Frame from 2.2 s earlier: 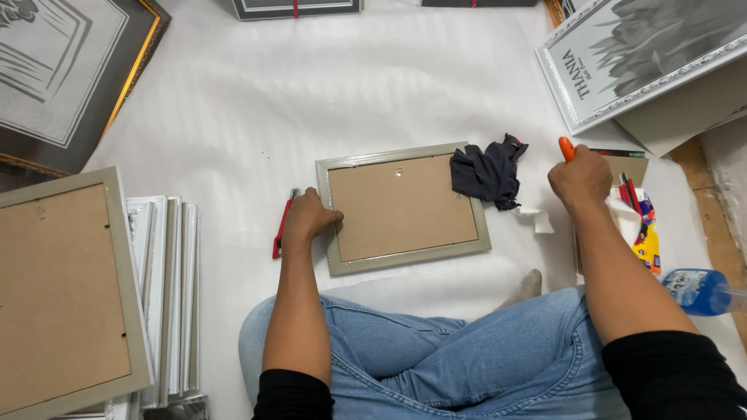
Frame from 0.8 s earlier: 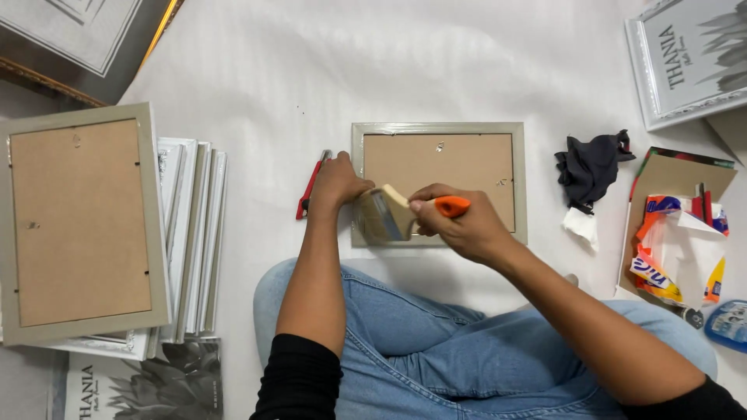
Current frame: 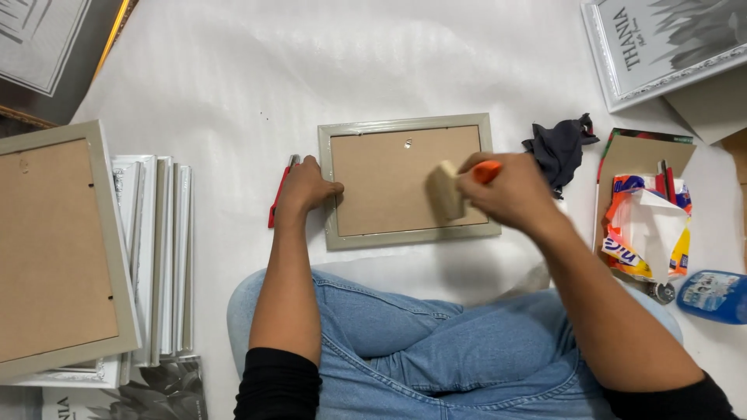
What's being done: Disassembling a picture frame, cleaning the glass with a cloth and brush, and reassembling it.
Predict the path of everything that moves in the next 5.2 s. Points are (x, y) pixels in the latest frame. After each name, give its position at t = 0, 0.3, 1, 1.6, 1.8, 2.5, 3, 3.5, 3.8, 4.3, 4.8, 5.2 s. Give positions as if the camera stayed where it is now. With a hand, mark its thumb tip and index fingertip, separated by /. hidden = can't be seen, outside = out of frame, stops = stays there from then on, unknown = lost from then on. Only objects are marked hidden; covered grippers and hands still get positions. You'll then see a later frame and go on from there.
paintbrush with orange-tipped handle: (460, 184) (409, 194) (352, 155) (526, 129) (505, 152) (369, 220) (431, 227) (537, 211) (366, 236) (508, 190) (378, 188) (416, 164)
left hand: (343, 191)/(319, 180) (341, 191)/(316, 178) (321, 167)/(319, 175) (351, 189)/(324, 183) (347, 194)/(324, 178) (341, 194)/(324, 177) (342, 194)/(326, 178) (342, 188)/(324, 177) (343, 172)/(322, 175) (343, 173)/(325, 174) (320, 162)/(318, 169) (317, 157)/(312, 160)
right hand: (464, 186)/(459, 180) (417, 194)/(411, 187) (352, 148)/(352, 151) (537, 123)/(532, 126) (506, 154)/(502, 141) (362, 232)/(368, 225) (433, 228)/(431, 221) (538, 210)/(539, 204) (370, 239)/(366, 223) (518, 185)/(517, 181) (383, 184)/(381, 177) (425, 159)/(423, 156)

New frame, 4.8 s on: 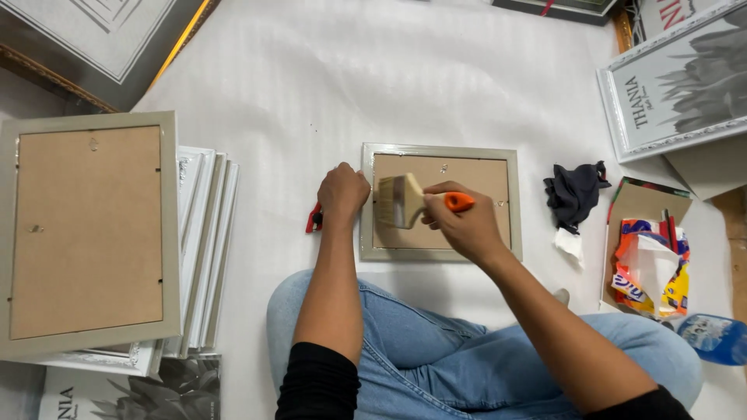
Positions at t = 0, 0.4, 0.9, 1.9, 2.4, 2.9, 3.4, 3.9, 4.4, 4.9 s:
paintbrush with orange-tipped handle: (420, 202) (452, 186) (507, 165) (525, 174) (486, 169) (506, 154) (530, 159) (536, 181) (438, 211) (382, 176)
left hand: (358, 176)/(352, 182) (357, 170)/(350, 173) (364, 167)/(347, 157) (364, 166)/(349, 158) (362, 169)/(346, 161) (362, 167)/(346, 158) (358, 168)/(343, 160) (360, 167)/(344, 161) (351, 161)/(341, 161) (346, 159)/(344, 163)
right hand: (427, 198)/(423, 193) (462, 182)/(458, 179) (517, 162)/(515, 157) (541, 167)/(537, 177) (492, 174)/(486, 168) (516, 156)/(508, 148) (546, 157)/(539, 160) (550, 179)/(543, 183) (431, 229)/(442, 217) (387, 172)/(382, 176)

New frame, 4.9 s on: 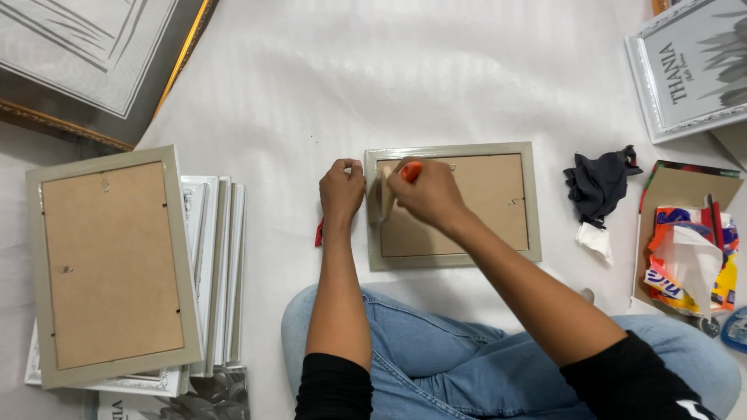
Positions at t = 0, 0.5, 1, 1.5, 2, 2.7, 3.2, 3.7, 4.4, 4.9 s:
paintbrush with orange-tipped handle: (392, 187) (619, 197) (548, 195) (541, 196) (542, 194) (551, 195) (547, 193) (573, 213) (590, 227) (590, 227)
red utility knife: (320, 230) (320, 230) (320, 230) (320, 230) (320, 230) (320, 230) (320, 230) (320, 230) (342, 205) (462, 200)
left hand: (356, 167)/(356, 169) (390, 210)/(366, 180) (394, 213)/(360, 204) (390, 214)/(364, 204) (388, 212)/(364, 200) (388, 211)/(361, 202) (381, 208)/(362, 202) (381, 202)/(363, 204) (343, 210)/(326, 202) (467, 205)/(440, 198)
right hand: (397, 183)/(392, 186) (596, 162)/(584, 168) (519, 195)/(542, 197) (520, 199)/(537, 194) (524, 200)/(534, 193) (527, 200)/(541, 195) (525, 196)/(538, 193) (549, 182)/(570, 174) (529, 186)/(535, 175) (454, 220)/(448, 186)

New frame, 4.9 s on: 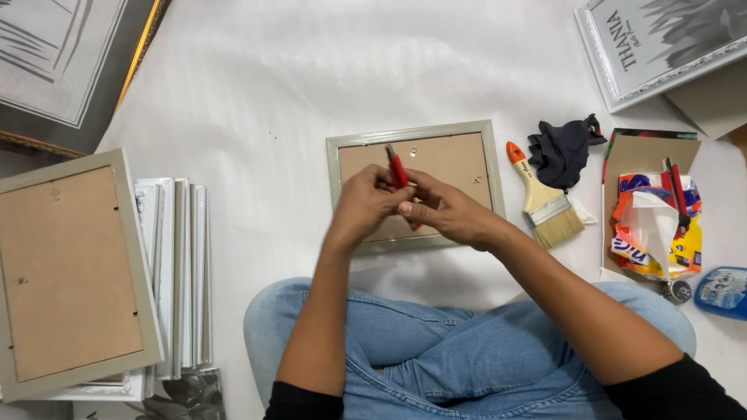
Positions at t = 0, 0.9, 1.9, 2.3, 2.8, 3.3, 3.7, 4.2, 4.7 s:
red utility knife: (402, 184) (519, 174) (511, 179) (511, 179) (514, 181) (515, 184) (521, 188) (527, 186) (537, 181)
left hand: (417, 191)/(394, 188) (376, 169)/(367, 169) (377, 173)/(366, 171) (377, 173)/(368, 170) (342, 174)/(331, 155) (337, 182)/(334, 157) (403, 207)/(370, 145) (432, 248)/(413, 169) (377, 165)/(343, 138)
right hand: (400, 206)/(398, 175) (497, 178)/(507, 175) (489, 181)/(495, 180) (476, 180)/(494, 182) (473, 183)/(494, 182) (476, 184)/(493, 186) (470, 184)/(489, 186) (470, 178)/(490, 187) (480, 181)/(486, 185)

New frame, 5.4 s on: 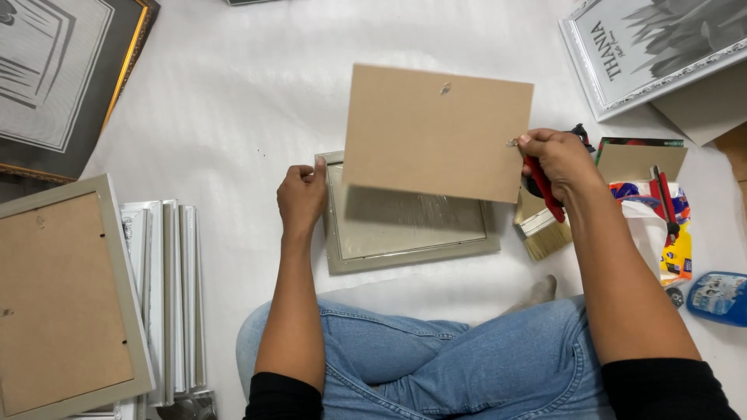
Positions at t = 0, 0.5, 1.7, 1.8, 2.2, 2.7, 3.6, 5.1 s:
dark cloth with red band: (566, 149) (566, 149) (566, 149) (566, 149) (566, 149) (572, 123) (466, 126) (520, 120)
red utility knife: (542, 184) (543, 183) (537, 199) (544, 231) (533, 250) (512, 254) stops
brown backing board: (438, 134) (500, 98) (361, 108) (356, 97) (362, 99) (392, 108) (429, 153) (399, 133)
left hand: (323, 161)/(313, 174) (360, 197)/(331, 166) (309, 159)/(308, 151) (306, 157)/(305, 149) (304, 153)/(305, 146) (331, 160)/(339, 147) (371, 170)/(382, 168) (325, 162)/(329, 151)
right hand: (518, 137)/(518, 141) (553, 136)/(556, 144) (495, 133)/(500, 141) (499, 182)/(503, 192) (517, 220)/(544, 215) (592, 128)/(597, 113) (492, 147)/(493, 113) (520, 135)/(522, 111)

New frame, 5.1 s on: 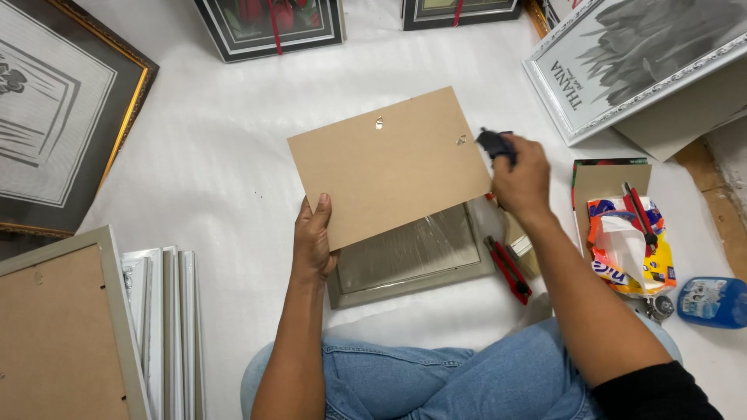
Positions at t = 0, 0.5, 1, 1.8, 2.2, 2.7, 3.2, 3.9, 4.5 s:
dark cloth with red band: (497, 147) (502, 153) (382, 226) (479, 141) (480, 179) (388, 286) (450, 167) (484, 143) (483, 235)
brown backing board: (390, 167) (421, 101) (409, 158) (413, 197) (394, 139) (378, 116) (365, 101) (383, 117) (383, 117)
left hand: (324, 195)/(327, 186) (336, 201)/(319, 161) (328, 207)/(369, 196) (362, 207)/(380, 213) (320, 195)/(341, 186) (319, 191)/(352, 188) (263, 184)/(282, 182) (401, 247)/(376, 204) (395, 261)/(386, 252)
right hand: (499, 163)/(499, 142) (462, 171)/(480, 165) (370, 249)/(367, 219) (483, 154)/(481, 133) (471, 164)/(464, 152) (385, 246)/(369, 252) (443, 152)/(448, 148) (477, 130)/(484, 131) (469, 231)/(479, 227)

